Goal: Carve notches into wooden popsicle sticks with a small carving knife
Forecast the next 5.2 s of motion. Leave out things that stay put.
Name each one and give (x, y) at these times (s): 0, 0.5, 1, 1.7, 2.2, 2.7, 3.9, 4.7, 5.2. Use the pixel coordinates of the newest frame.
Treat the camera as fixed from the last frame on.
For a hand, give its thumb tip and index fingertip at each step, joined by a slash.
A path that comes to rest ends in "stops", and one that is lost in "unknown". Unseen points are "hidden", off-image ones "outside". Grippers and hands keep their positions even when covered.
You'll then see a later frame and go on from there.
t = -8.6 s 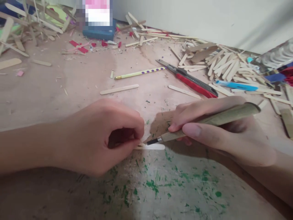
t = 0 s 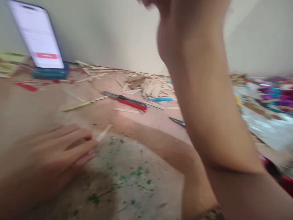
wooden-handled carving knife: hidden hidden (139, 79) (111, 115) (110, 116) (110, 116) (111, 116) (117, 113) (114, 114)
notched popsicle stick: hidden hidden (102, 137) (97, 135) (96, 135) (94, 135) (95, 138) (97, 132) (95, 124)

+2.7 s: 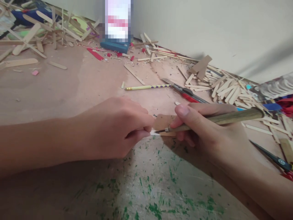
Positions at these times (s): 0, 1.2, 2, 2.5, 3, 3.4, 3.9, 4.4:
wooden-handled carving knife: (210, 122) (201, 120) (218, 119) (197, 116) (190, 118) (186, 118) (183, 118) (180, 119)
notched popsicle stick: (158, 133) (156, 137) (158, 130) (153, 117) stops
left hand: (148, 127)/(143, 139) (145, 128)/(140, 137) (145, 121)/(140, 131) (138, 112)/(136, 118) (139, 113)/(137, 118) (139, 112)/(137, 118) (141, 113)/(139, 118) (141, 112)/(140, 119)
right hand: (169, 106)/(169, 127) (170, 127)/(164, 122) (181, 112)/(176, 117) (197, 117)/(179, 111) (188, 122)/(176, 108) (182, 122)/(171, 111) (178, 125)/(167, 114) (176, 126)/(164, 113)

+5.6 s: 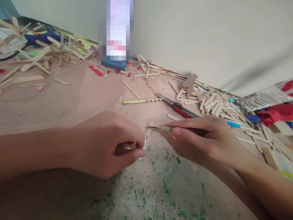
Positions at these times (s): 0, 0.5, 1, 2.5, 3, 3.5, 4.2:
wooden-handled carving knife: (181, 131) (185, 138) (185, 147) hidden hidden (175, 141) (178, 130)
notched popsicle stick: (146, 141) (145, 150) (153, 150) (146, 143) (146, 142) (151, 125) (158, 112)
left hand: (142, 143)/(135, 150) (142, 130)/(146, 136) (138, 135)/(138, 144) (136, 136)/(141, 145) (138, 137)/(140, 145) (143, 134)/(143, 133) (148, 129)/(142, 136)
right hand: (172, 130)/(163, 125) (176, 138)/(168, 137) (182, 146)/(172, 146) unknown

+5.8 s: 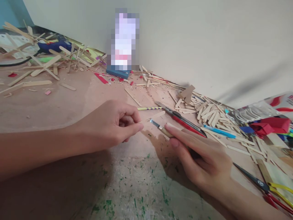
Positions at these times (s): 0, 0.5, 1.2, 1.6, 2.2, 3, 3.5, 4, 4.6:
wooden-handled carving knife: (173, 136) (184, 127) (198, 130) (187, 144) (196, 147) stops
notched popsicle stick: (151, 118) (148, 118) (148, 95) (136, 97) (118, 100) (122, 110) (132, 122) (122, 117) (120, 105)
plain popsicle stick: hidden hidden hidden hidden (178, 131) (134, 119) (133, 128) (130, 130) (126, 128)
left hand: (145, 127)/(136, 134) (146, 126)/(136, 132) (148, 107)/(137, 113) unknown
right hand: (172, 142)/(162, 126) (180, 132)/(171, 119) (177, 128)/(171, 118) (172, 132)/(161, 129) (185, 127)/(185, 123) (141, 126)/(145, 132) (130, 128)/(131, 136) (126, 134)/(129, 153) (132, 133)/(134, 150)

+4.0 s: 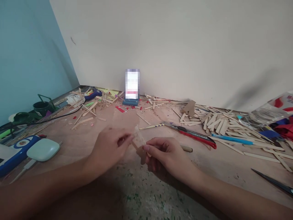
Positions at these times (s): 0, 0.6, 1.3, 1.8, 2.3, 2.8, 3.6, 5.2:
notched popsicle stick: (137, 136) (135, 128) (144, 146) (141, 148) (142, 145) (141, 153) (134, 122) (134, 122)
plain popsicle stick: (143, 144) (140, 143) (142, 153) (142, 153) (142, 153) (142, 153) (142, 153) (143, 151)
left hand: (135, 141)/(137, 146) (133, 130)/(131, 137) (141, 152)/(138, 159) (141, 152)/(137, 160) (140, 152)/(137, 159) (139, 158)/(136, 165) (128, 126)/(130, 114) (137, 146)/(133, 151)
right hand: (140, 146)/(145, 161) (144, 145)/(147, 158) (150, 147)/(145, 147) (152, 146)/(148, 150) (147, 148)/(144, 147) (151, 150)/(150, 157) (149, 148)/(142, 149) (143, 152)/(146, 150)

